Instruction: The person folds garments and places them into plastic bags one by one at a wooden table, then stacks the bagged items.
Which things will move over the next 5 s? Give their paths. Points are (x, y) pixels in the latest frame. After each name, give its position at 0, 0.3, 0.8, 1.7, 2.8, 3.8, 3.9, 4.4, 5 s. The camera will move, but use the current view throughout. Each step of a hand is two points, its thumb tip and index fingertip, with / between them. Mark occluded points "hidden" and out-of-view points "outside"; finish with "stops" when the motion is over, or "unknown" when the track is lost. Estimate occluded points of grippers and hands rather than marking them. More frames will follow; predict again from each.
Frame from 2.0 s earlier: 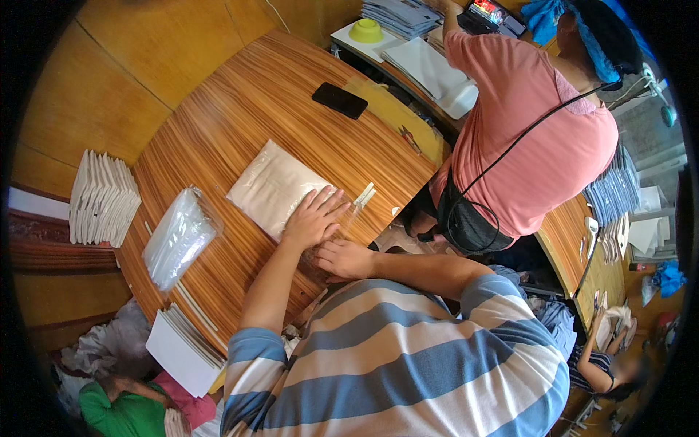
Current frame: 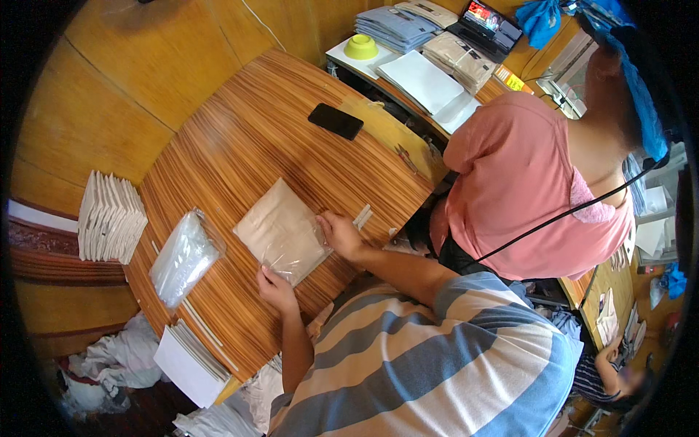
bagged beige folded shirt: (283, 232) (283, 231) (282, 229) (283, 232) (293, 246) (294, 249) (301, 258) (300, 253) (295, 247)
left hand: (264, 266)/(267, 266) (262, 265)/(268, 266) (276, 252)/(263, 245) (292, 253)/(273, 237) (304, 247)/(285, 231) (257, 270)/(254, 265) (268, 276)/(269, 272) (273, 279)/(272, 271) (264, 264)/(244, 262)
right hand: (321, 219)/(322, 222) (316, 216)/(322, 221) (312, 213)/(318, 218) (288, 220)/(286, 188) (288, 252)/(283, 220) (321, 239)/(332, 223) (324, 244)/(337, 236) (338, 236)/(332, 225) (297, 257)/(287, 228)

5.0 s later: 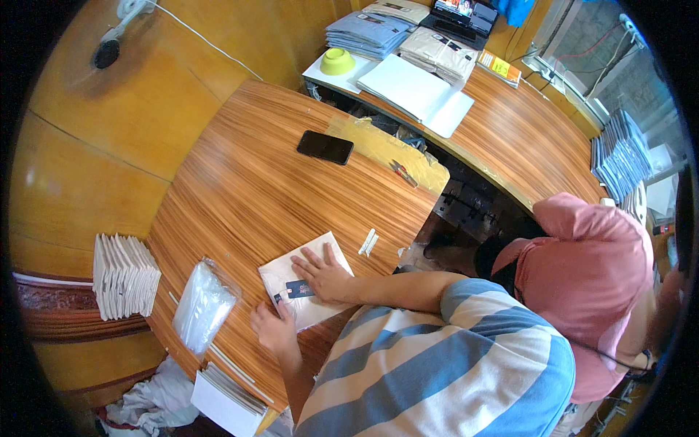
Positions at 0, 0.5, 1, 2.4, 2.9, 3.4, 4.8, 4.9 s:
bagged beige folded shirt: (308, 281) (306, 282) (306, 279) (306, 296) (305, 295) (306, 295) (317, 299) (303, 296)
left hand: (280, 302)/(261, 303) (302, 285)/(287, 269) (300, 285)/(277, 272) (284, 320)/(265, 315) (297, 299)/(281, 283) (298, 300)/(282, 285) (313, 332)/(306, 321) (301, 335)/(290, 324)
right hand: (311, 291)/(296, 264) (301, 289)/(290, 266) (302, 286)/(289, 263) (324, 297)/(324, 276) (296, 299)/(284, 270) (298, 300)/(286, 272) (324, 289)/(325, 279) (319, 294)/(312, 278)

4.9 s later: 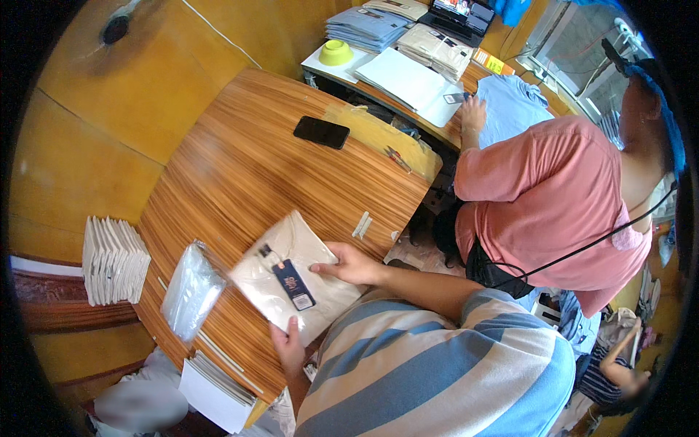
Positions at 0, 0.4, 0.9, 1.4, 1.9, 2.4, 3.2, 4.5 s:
bagged beige folded shirt: (296, 277) (290, 269) (301, 266) (311, 274) (309, 269) (271, 230) (160, 215) (155, 230)
left hand: (292, 319)/(281, 308) (291, 312)/(278, 298) (299, 301)/(293, 291) (320, 272)/(300, 252) (332, 272)/(301, 253) (277, 314)/(247, 311) (290, 322)/(261, 315) (111, 254)/(116, 233)
right hand: (312, 274)/(305, 259) (327, 275)/(320, 260) (331, 260)/(329, 256) (306, 265)/(296, 239) (328, 250)/(317, 231) (290, 208)/(297, 208) (184, 224)/(174, 212) (92, 237)/(97, 230)

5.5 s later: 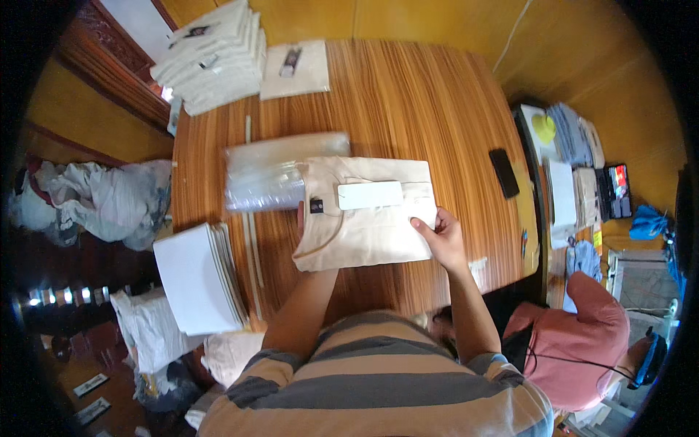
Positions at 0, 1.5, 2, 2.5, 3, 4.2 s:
beige folded shirt with tag: (366, 212) (393, 267) (404, 264) (403, 266) (408, 263) (415, 261)
left hand: (309, 202)/(335, 185) (343, 279)/(335, 258) (357, 289)/(346, 273) (356, 291)/(344, 274) (343, 289)/(329, 272) (338, 296)/(335, 309)
right hand: (413, 219)/(417, 214) (420, 236)/(427, 216) (391, 284)/(387, 273) (386, 254)/(397, 233) (422, 251)/(430, 256) (415, 254)/(416, 256)

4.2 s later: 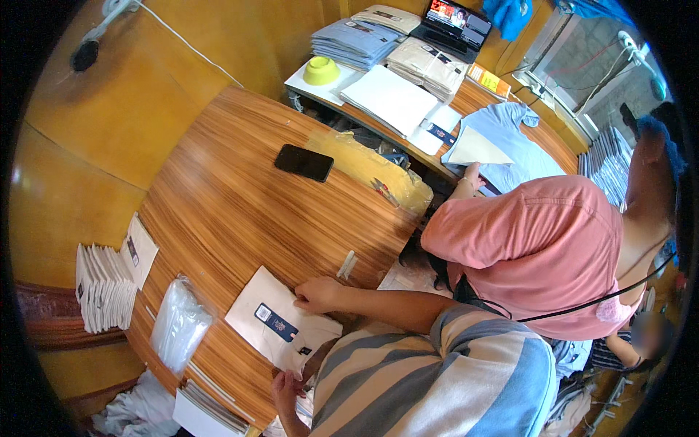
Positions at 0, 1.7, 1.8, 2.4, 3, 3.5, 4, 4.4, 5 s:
bundle of clear plastic bags: (180, 324) (182, 333) (180, 333) (209, 384) (219, 387) (221, 384) (206, 388) (210, 374) (188, 327)
single clear plastic bag: hidden hidden hidden hidden hidden hidden hidden (123, 233) (292, 262)
left hand: (288, 371)/(296, 380) (199, 331)/(170, 305) (197, 336)/(168, 315) (192, 418)/(176, 389) (201, 383)/(173, 370) (200, 386)/(188, 377) (202, 377)/(192, 373) (246, 396)/(178, 393) (188, 296)/(155, 289)
right hand: (296, 304)/(306, 300) (219, 313)/(221, 292) (215, 322)/(217, 296) (239, 403)/(190, 360) (204, 392)/(195, 382) (200, 381)/(196, 371) (181, 388)/(178, 375) (104, 170)/(114, 152) (263, 149)/(282, 120)

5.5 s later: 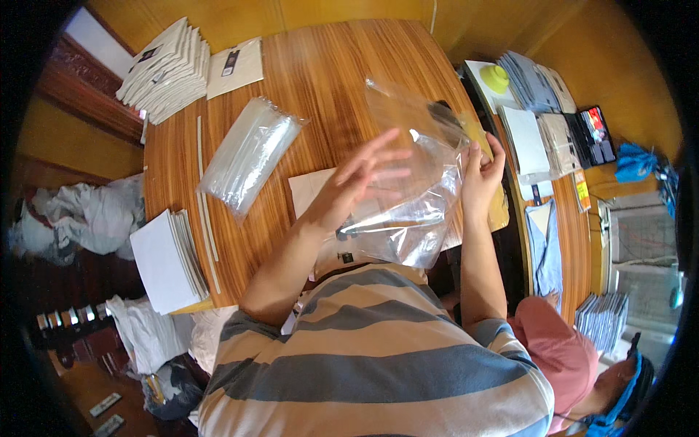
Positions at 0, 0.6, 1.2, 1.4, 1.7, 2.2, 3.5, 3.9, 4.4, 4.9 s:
single clear plastic bag: (413, 186) (326, 216) (353, 138) (340, 121) (329, 116) (322, 135) (316, 180) (316, 179) (331, 203) (333, 207)
left hand: (360, 167)/(393, 133) (351, 193)/(357, 167) (325, 180)/(328, 177) (309, 167)/(314, 168) (292, 162)/(289, 162) (291, 179)/(289, 179) (300, 234)/(298, 227) (302, 234)/(299, 229) (322, 284)/(310, 279) (328, 293)/(316, 276)
right hand: (475, 140)/(486, 133) (387, 199)/(374, 185) (378, 135)/(380, 142) (371, 151)/(373, 155) (361, 153)/(365, 151) (363, 170)/(366, 167) (367, 204)/(366, 191) (367, 200)/(368, 192) (389, 251)/(395, 247) (396, 269)/(395, 247)

